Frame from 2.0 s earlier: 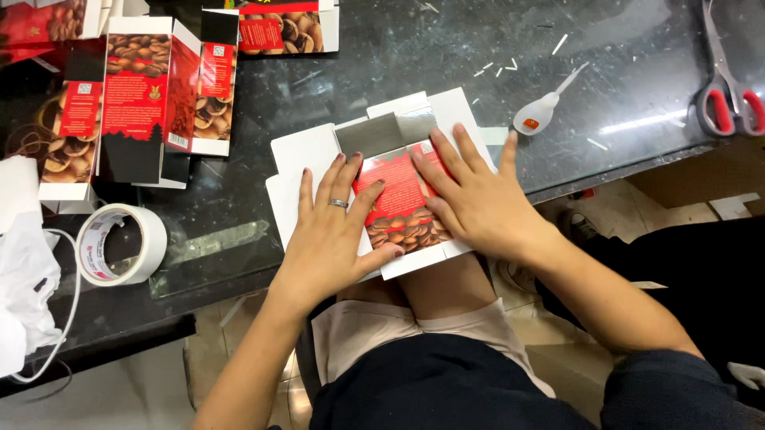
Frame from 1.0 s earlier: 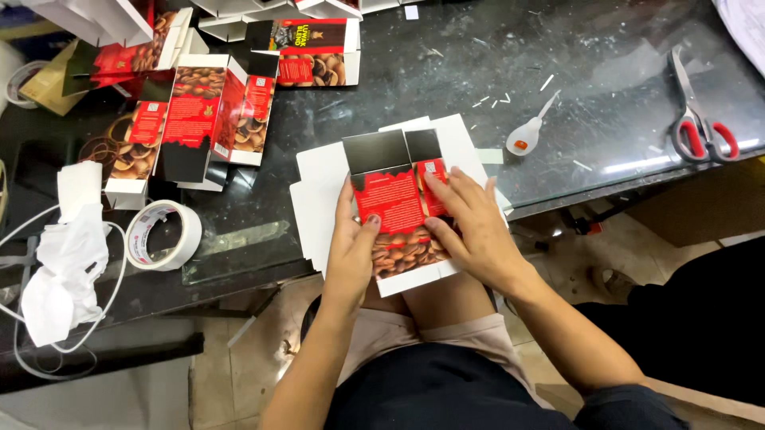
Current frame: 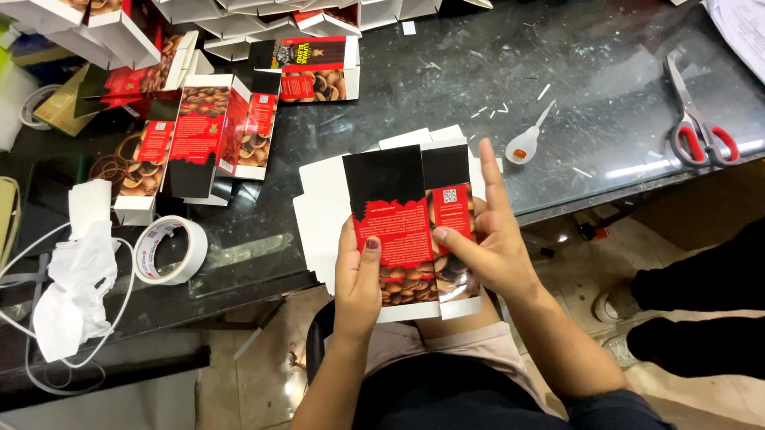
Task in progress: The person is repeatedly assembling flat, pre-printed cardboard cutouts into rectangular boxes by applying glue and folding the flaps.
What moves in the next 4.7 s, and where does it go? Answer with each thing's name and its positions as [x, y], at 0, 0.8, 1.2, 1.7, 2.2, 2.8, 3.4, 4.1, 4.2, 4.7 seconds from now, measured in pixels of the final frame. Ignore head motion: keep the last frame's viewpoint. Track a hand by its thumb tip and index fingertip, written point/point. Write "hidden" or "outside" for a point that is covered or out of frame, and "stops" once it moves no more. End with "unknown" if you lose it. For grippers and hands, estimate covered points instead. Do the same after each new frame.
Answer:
red printed cardboard coffee box: [412, 233] [410, 234] [410, 237] [413, 246] [426, 258] [409, 245] [376, 223] [417, 244] [418, 239] [377, 140]
left hand: [374, 240]/[379, 201] [368, 245]/[358, 199] [381, 255]/[364, 203] [427, 279]/[370, 196] [454, 291]/[391, 201] [412, 254]/[369, 201] [405, 254]/[325, 206] [421, 284]/[368, 221] [429, 287]/[371, 225] [360, 149]/[367, 144]
right hand: [438, 239]/[486, 151] [444, 239]/[475, 165] [454, 239]/[479, 171] [452, 262]/[459, 193] [451, 229]/[454, 155] [447, 269]/[445, 189] [441, 263]/[422, 193] [446, 210]/[474, 237] [449, 211]/[463, 238] [448, 287]/[452, 227]

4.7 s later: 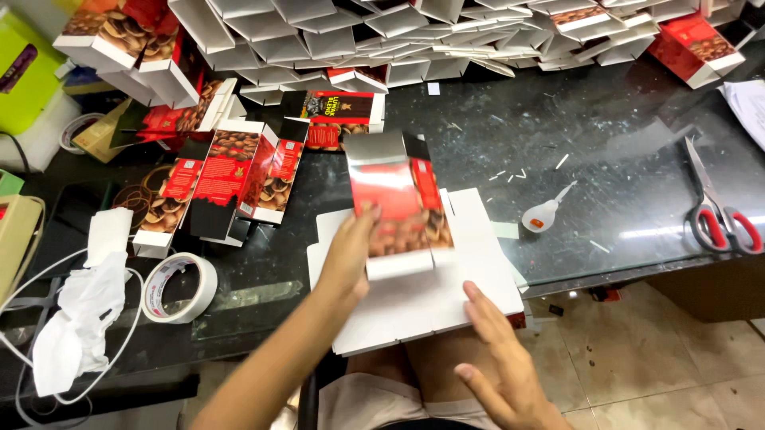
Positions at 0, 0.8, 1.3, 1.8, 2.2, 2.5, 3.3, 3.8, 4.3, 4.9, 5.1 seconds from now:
red printed cardboard coffee box: [398, 203] [413, 126] stops
red printed cardboard coffee box: [412, 287] [408, 260] [414, 260] [430, 263] [424, 263] stops
small glue bottle with long nozzle: [541, 215] [541, 215] [541, 215] [538, 218] [516, 262] [507, 252] [505, 251] [506, 257] [518, 300] [517, 306] [511, 283]
left hand: [381, 208]/[387, 203] [313, 292]/[297, 273] [405, 295]/[415, 270] [413, 305]/[405, 258] stops
right hand: [459, 366]/[468, 304] [400, 327]/[378, 283] [411, 328]/[392, 296] [534, 226]/[562, 182] [504, 266]/[504, 247] [488, 250]/[492, 239] [486, 250]/[490, 240] [489, 256]/[493, 247] [503, 299]/[505, 285] [504, 310]/[506, 295] [495, 285]/[500, 273]

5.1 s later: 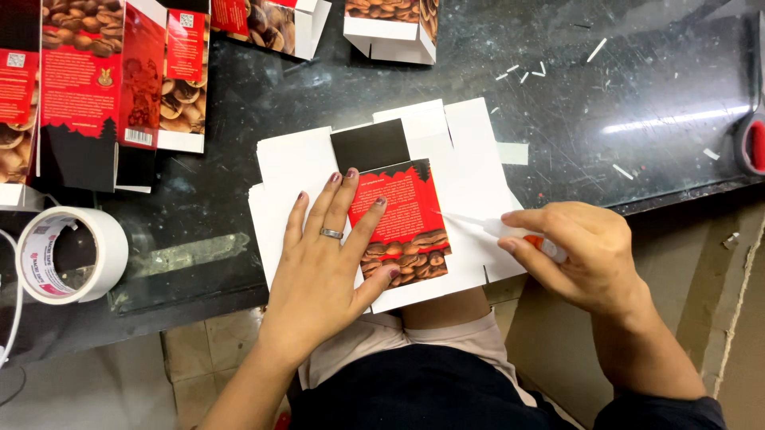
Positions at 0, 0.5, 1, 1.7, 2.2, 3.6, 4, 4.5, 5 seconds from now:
red printed cardboard coffee box: [404, 215] [405, 214] [419, 219] [409, 227] [401, 227] [404, 230] [405, 231] [400, 226] [414, 264]
small glue bottle with long nozzle: [522, 235] [571, 170] [560, 123] stops
left hand: [394, 267]/[383, 204] [394, 266]/[383, 202] [423, 279]/[397, 211] [402, 284]/[386, 219] [398, 284]/[382, 220] [398, 289]/[383, 221] [400, 291]/[373, 201] [394, 263]/[354, 194] [388, 301]/[364, 238]
right hand: [503, 239]/[510, 223] [562, 183]/[582, 140] [554, 195]/[558, 167] [455, 246]/[447, 168] [432, 240]/[419, 176] [438, 271]/[424, 208] [445, 275]/[434, 207] [443, 253]/[433, 191] [452, 209]/[488, 119]

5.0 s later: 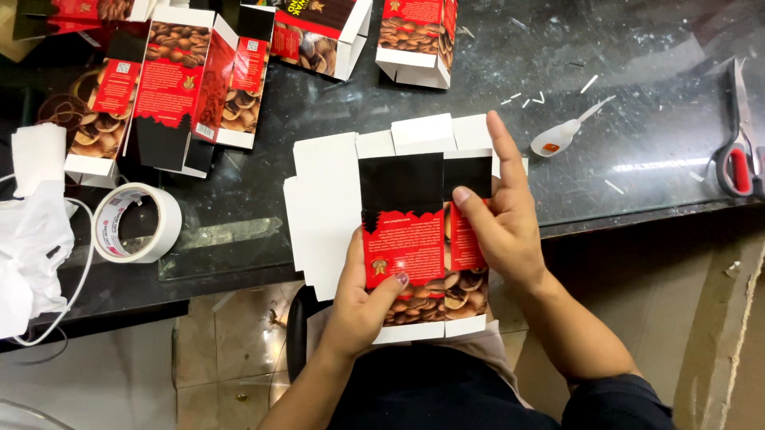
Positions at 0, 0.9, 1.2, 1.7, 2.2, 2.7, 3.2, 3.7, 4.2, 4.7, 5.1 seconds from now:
red printed cardboard coffee box: [426, 245] [427, 243] [444, 270] [373, 13] [360, 27] [360, 27] [373, 11] [375, 30] stops
red printed cardboard coffee box: [332, 215] [332, 215] [332, 215] [332, 215] [403, 197] [406, 193] [414, 205] [418, 196] [416, 197] stops
small glue bottle with long nozzle: [557, 137] [557, 137] [557, 137] [557, 137] [557, 137] [557, 137] [557, 137] [557, 137] [525, 185] [511, 186] [510, 185]
left hand: [402, 272]/[384, 219] [428, 278]/[375, 201] [443, 293]/[410, 219] outside [313, 247]/[287, 220] [443, 269]/[428, 200] [433, 258]/[420, 210] [406, 237]/[408, 207] [399, 237]/[393, 189] stops
right hand: [460, 189]/[491, 118] [463, 262]/[507, 174] [477, 221]/[531, 126] [428, 260]/[479, 173] [392, 273]/[376, 219] [442, 224]/[427, 222] [372, 128]/[364, 101] [560, 174]/[619, 116] [513, 195]/[516, 172] [496, 188]/[500, 173] [494, 188]/[499, 173]

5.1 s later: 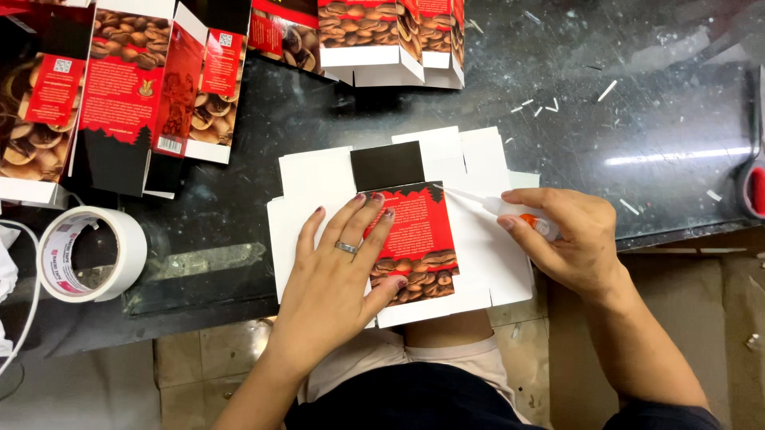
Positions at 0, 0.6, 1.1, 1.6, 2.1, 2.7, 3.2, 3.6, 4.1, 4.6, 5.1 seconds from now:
red printed cardboard coffee box: [415, 233] [415, 233] [417, 232] [417, 232] [426, 240] [433, 242] [421, 239] [422, 240] [428, 245] stops
small glue bottle with long nozzle: [522, 216] [524, 223] [538, 282] [588, 244] [581, 159] stops
left hand: [403, 277]/[390, 219] [403, 277]/[390, 219] [401, 278]/[389, 218] [399, 277]/[388, 220] [400, 285]/[395, 222] [412, 297]/[398, 228] stops
right hand: [505, 218]/[510, 201] [507, 225]/[512, 209] [520, 286]/[525, 266] [576, 254]/[590, 210] [628, 208]/[653, 184] [513, 269]/[501, 217] [443, 251]/[441, 190] [457, 285]/[450, 229] [437, 217]/[429, 166] [430, 185]/[443, 121] [457, 268]/[445, 209]

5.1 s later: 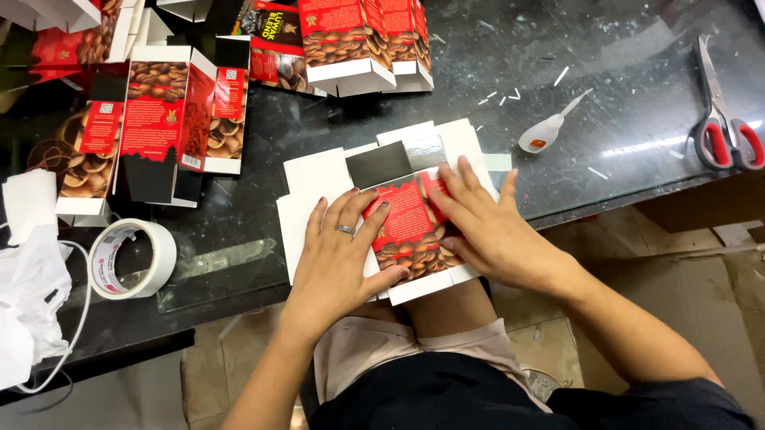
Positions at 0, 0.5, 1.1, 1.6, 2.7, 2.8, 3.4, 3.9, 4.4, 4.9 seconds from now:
red printed cardboard coffee box: [415, 219] [417, 219] [417, 218] [405, 239] [424, 330] [428, 333] [420, 384] [434, 399] [433, 380] [433, 387]
left hand: [406, 268]/[388, 208] [406, 270]/[386, 210] [404, 271]/[380, 199] [395, 240]/[395, 201] outside/[446, 298] outside/[441, 296] outside/[434, 335] outside/[484, 363] outside/[454, 365] outside/[475, 344]
right hand: [447, 241]/[428, 187] [452, 269]/[423, 186] [427, 227]/[427, 157] [437, 280]/[423, 223] [497, 312]/[490, 286] [494, 322]/[489, 298] outside/[469, 373] outside/[495, 424] [493, 369]/[483, 373] [468, 412]/[460, 410]

